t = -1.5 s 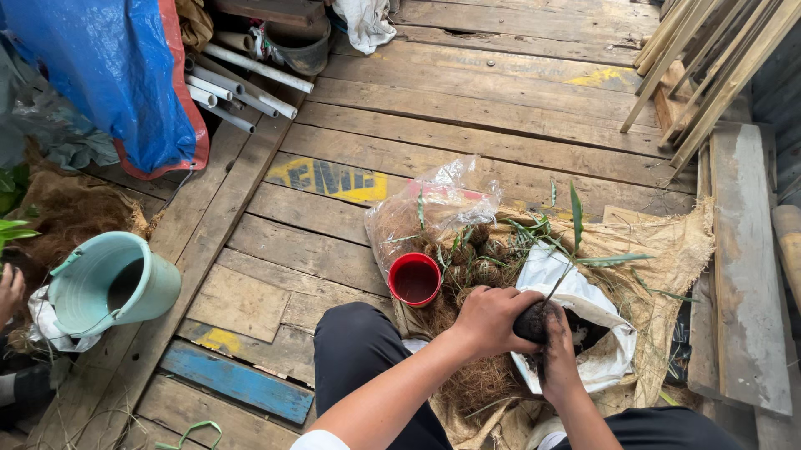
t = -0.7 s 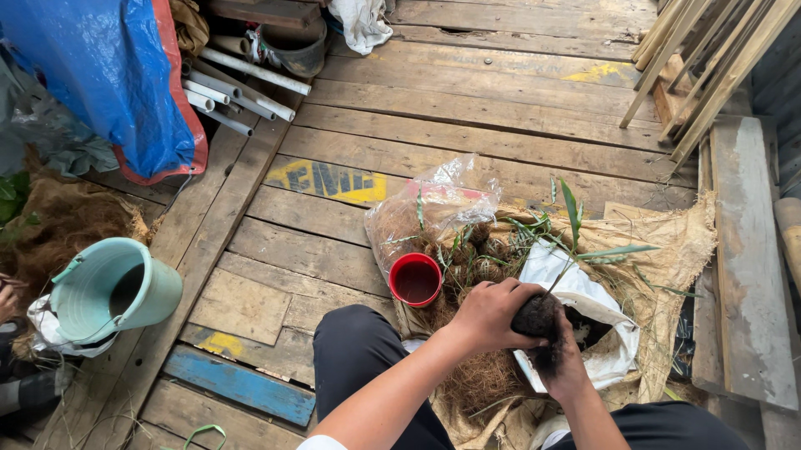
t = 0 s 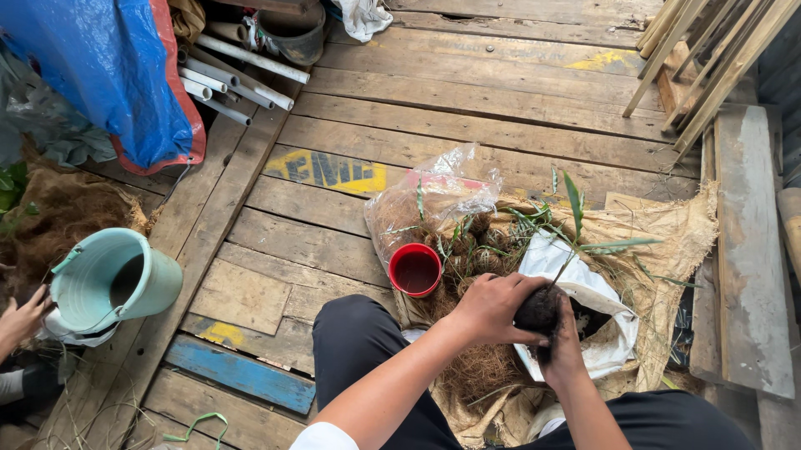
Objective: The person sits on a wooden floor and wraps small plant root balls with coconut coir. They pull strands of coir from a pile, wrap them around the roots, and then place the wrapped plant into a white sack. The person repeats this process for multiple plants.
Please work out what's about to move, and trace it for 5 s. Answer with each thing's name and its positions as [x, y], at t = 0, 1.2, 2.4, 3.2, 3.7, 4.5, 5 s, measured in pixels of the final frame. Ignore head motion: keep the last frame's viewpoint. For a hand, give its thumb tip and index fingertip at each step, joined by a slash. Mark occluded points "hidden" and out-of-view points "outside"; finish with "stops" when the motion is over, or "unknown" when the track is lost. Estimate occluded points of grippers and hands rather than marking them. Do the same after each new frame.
dark soil root ball with seedling: [538, 310] [530, 299] stops
left hand: [542, 347]/[545, 280] [533, 326]/[529, 273] [530, 330]/[530, 286] [529, 331]/[528, 282] [528, 329]/[531, 287] [528, 327]/[523, 272] [525, 328]/[525, 270]
right hand: [565, 297]/[543, 289] [542, 298]/[533, 281] [539, 296]/[534, 283] [549, 297]/[544, 284] [549, 299]/[539, 282] [553, 300]/[533, 281] [543, 297]/[540, 281]

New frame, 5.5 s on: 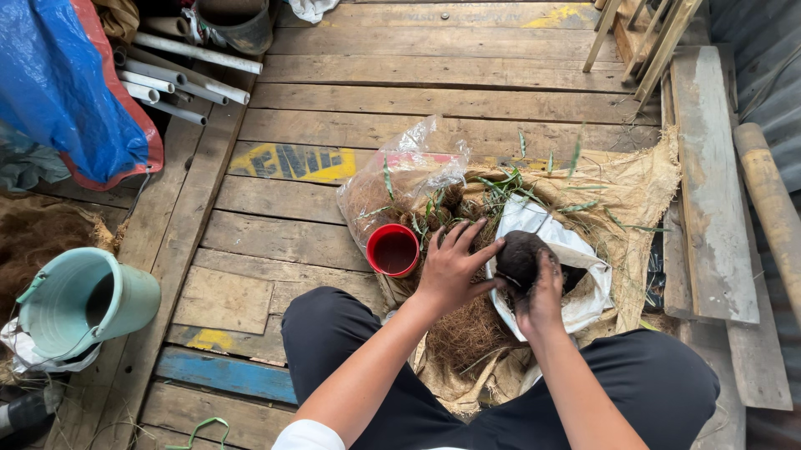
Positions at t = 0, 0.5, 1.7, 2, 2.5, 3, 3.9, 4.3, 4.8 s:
dark soil root ball with seedling: [521, 256] [519, 256] [513, 258] [512, 258] [512, 258] [499, 261] [500, 253] [480, 248] [485, 190]
left hand: [502, 286]/[502, 242] [480, 252]/[479, 249] [468, 237]/[470, 253] [477, 245]/[473, 249] [480, 247]/[476, 245] [510, 305]/[489, 229] [492, 277]/[487, 230] [476, 248]/[470, 237] [448, 223]/[457, 217]
right hand: [544, 252]/[538, 248] [544, 251]/[536, 242] [538, 256]/[531, 245] [537, 254]/[528, 245] [538, 254]/[528, 245] [530, 258]/[510, 251] [517, 266]/[514, 250] [566, 251]/[549, 243] [495, 282]/[493, 285]

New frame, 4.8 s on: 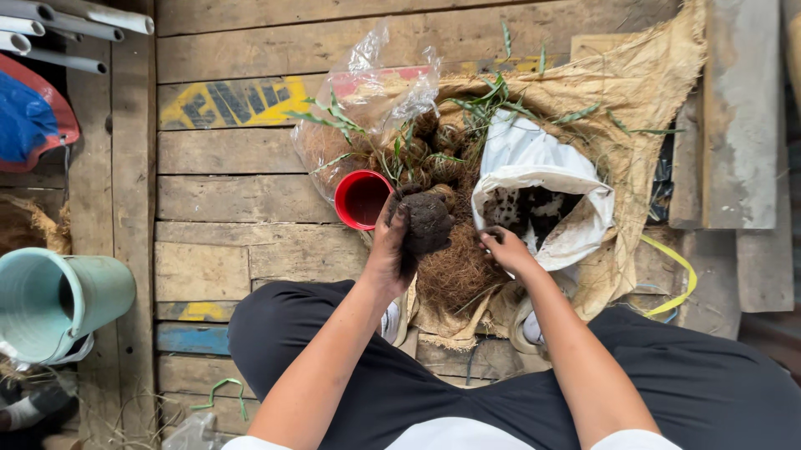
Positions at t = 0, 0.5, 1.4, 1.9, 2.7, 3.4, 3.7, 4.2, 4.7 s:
dark soil root ball with seedling: [423, 221] [486, 217] [497, 220] [504, 215] stops
left hand: [401, 213]/[417, 187] [454, 226]/[453, 192] [421, 219]/[434, 212] [414, 223]/[425, 214] [392, 207]/[412, 203] [390, 204]/[403, 198] [392, 208]/[400, 201] [426, 275]/[434, 229] [438, 273]/[435, 246]
right hand: [481, 226]/[479, 225] [515, 196]/[478, 205] [491, 242]/[517, 219] [446, 261]/[452, 247] [488, 241]/[508, 233] [478, 275]/[464, 264] [467, 275]/[464, 259] [481, 260]/[492, 245] [478, 264]/[488, 263]

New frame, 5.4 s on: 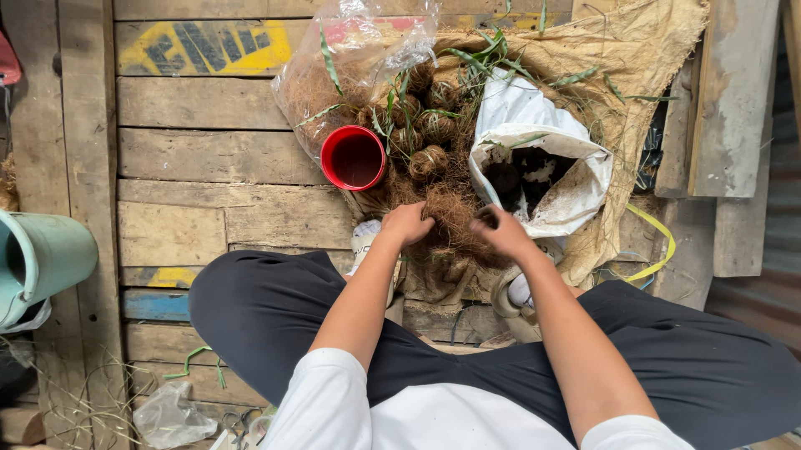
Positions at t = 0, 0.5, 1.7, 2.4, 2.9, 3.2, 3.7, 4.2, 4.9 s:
clump of brown coconut coir: [456, 225] [454, 229] [462, 238] [462, 245] [469, 253] [480, 252] [486, 250] [467, 242] [463, 245]
left hand: [432, 222]/[424, 200] [439, 210]/[425, 171] [440, 239]/[433, 184] [406, 210]/[403, 196] [420, 207]/[409, 178] [442, 237]/[470, 193] [435, 224]/[449, 216] [436, 180]/[424, 154] [451, 245]/[454, 205]
right hand: [467, 227]/[479, 221] [465, 250]/[480, 223] [482, 234]/[479, 230] [505, 245]/[515, 228] [514, 265]/[526, 252] [508, 251]/[512, 233] [519, 240]/[514, 219] [505, 231]/[504, 212] [473, 223]/[473, 203]

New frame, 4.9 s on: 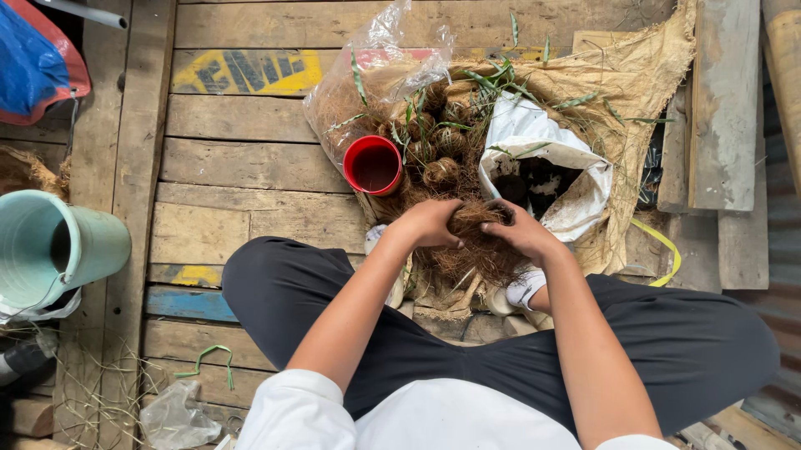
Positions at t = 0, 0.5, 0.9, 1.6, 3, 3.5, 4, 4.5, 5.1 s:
clump of brown coconut coir: [472, 235] [460, 232] [449, 226] [460, 232] [461, 231] [461, 236] [466, 232] [458, 222] [462, 219]
left hand: [461, 246]/[464, 212] [448, 219]/[444, 204] [419, 204]/[406, 188] [455, 222]/[446, 206] [455, 234]/[453, 217] [451, 215]/[433, 193] [468, 221]/[451, 199] [450, 213]/[436, 187] [462, 209]/[439, 188]
right hand: [482, 228]/[482, 212] [479, 239]/[498, 216] [483, 248]/[495, 226] [472, 229]/[479, 219] [465, 240]/[474, 227] [483, 244]/[502, 226] [476, 235]/[480, 218] [476, 218]/[485, 209] [474, 229]/[500, 208]

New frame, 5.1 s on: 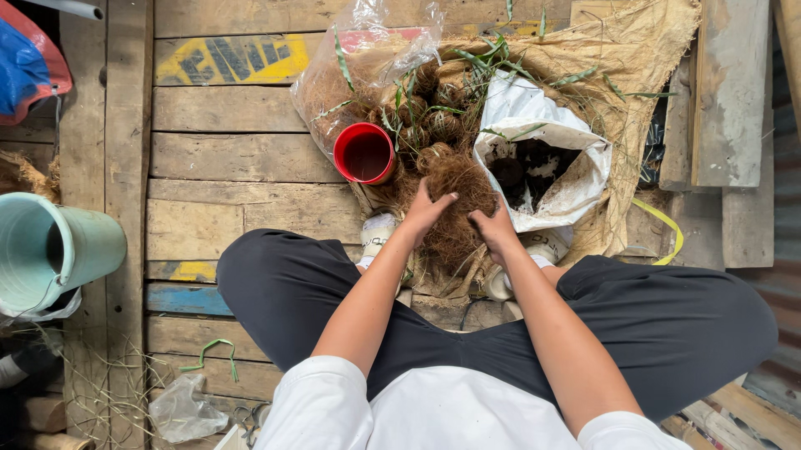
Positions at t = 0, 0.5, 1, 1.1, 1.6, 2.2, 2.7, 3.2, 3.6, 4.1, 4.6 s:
clump of brown coconut coir: [458, 205] [454, 221] [457, 215] [458, 214] [456, 214] [456, 217] [455, 214] [455, 217] [453, 220] [460, 228] [460, 229]
left hand: [458, 195]/[434, 174] [449, 210]/[446, 185] [442, 177]/[442, 173] [431, 174]/[445, 173] [440, 208]/[426, 181] [452, 215]/[433, 189] [454, 219]/[444, 206] [458, 226]/[436, 201] [448, 214]/[442, 190] [453, 220]/[455, 199] [454, 203]/[451, 186]
right hand: [471, 214]/[497, 192] [468, 228]/[472, 207] [460, 216]/[474, 211] [470, 219]/[492, 205] [470, 211]/[512, 182] [468, 224]/[476, 206] [468, 210]/[487, 189] [475, 207]/[486, 195] [465, 215]/[480, 200] stops

